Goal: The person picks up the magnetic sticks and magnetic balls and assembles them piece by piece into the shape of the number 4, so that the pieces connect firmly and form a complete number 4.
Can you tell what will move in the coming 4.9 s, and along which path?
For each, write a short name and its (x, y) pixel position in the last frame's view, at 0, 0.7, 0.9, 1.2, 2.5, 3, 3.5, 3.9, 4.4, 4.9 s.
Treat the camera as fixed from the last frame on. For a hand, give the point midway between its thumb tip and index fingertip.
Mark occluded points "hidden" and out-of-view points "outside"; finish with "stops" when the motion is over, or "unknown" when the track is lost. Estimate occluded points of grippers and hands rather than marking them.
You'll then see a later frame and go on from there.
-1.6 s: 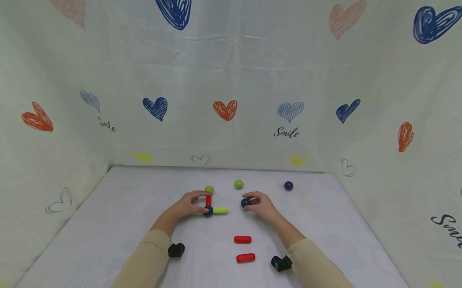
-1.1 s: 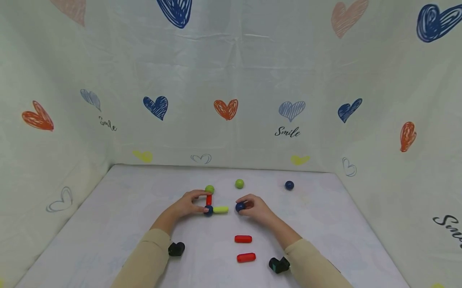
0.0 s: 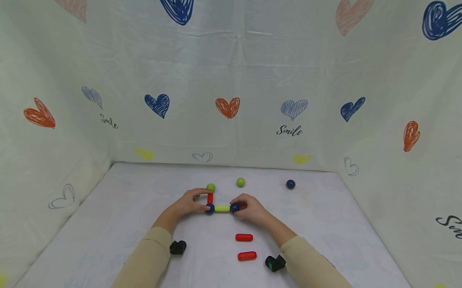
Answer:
red magnetic stick: (244, 237) (244, 237) (244, 237) (244, 237) (244, 237) (243, 237) (242, 231) (239, 214) (237, 201) (235, 194)
right hand: (230, 211) (235, 210) (237, 212) (238, 218) (238, 241) (237, 242) (237, 235) (234, 217) (232, 200) (233, 192)

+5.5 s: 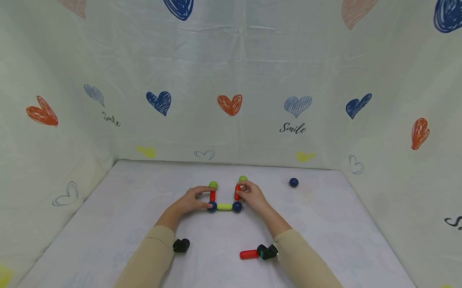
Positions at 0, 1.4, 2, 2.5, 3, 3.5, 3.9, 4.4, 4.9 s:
right hand: (234, 190) (233, 193) (240, 187) (243, 180) (241, 178) (240, 179) (240, 179) (235, 181) (235, 183)

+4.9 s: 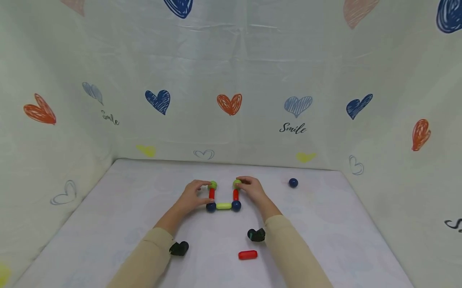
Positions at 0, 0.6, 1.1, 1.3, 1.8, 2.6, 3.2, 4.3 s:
left hand: (210, 194) (225, 199) (231, 204) (232, 206) (233, 206) (233, 207) (233, 206) (212, 195)

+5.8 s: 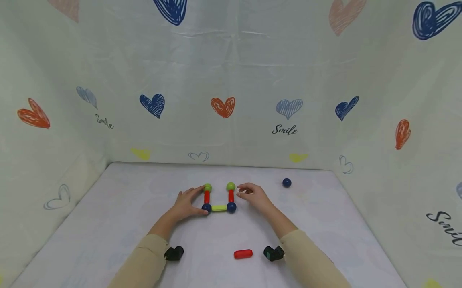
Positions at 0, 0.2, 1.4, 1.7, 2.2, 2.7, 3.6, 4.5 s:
red magnetic stick: (243, 254) (243, 254) (243, 254) (244, 256) (242, 254) (240, 246) (235, 230) (234, 219)
right hand: (235, 192) (234, 199) (236, 249) (237, 253) (236, 258) (235, 250) (228, 230) (230, 218)

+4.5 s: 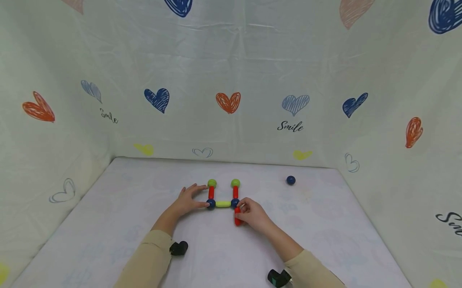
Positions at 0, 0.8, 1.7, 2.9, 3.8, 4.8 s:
right hand: (233, 214) (233, 214) (254, 198) (285, 184) stops

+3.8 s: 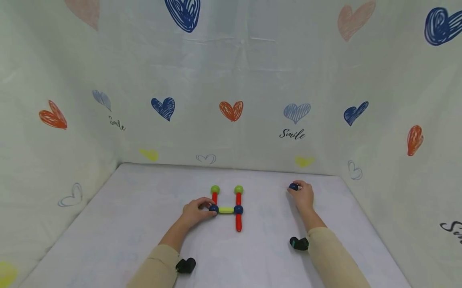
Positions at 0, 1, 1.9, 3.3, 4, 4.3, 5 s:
dark blue magnetic ball: (294, 187) (292, 190) (283, 199) (262, 223) (251, 233) (247, 233) (243, 235)
left hand: (212, 211) (212, 210) (215, 208) (235, 221) stops
right hand: (291, 188) (289, 190) (279, 200) (256, 226) (246, 236) (243, 237) (239, 239)

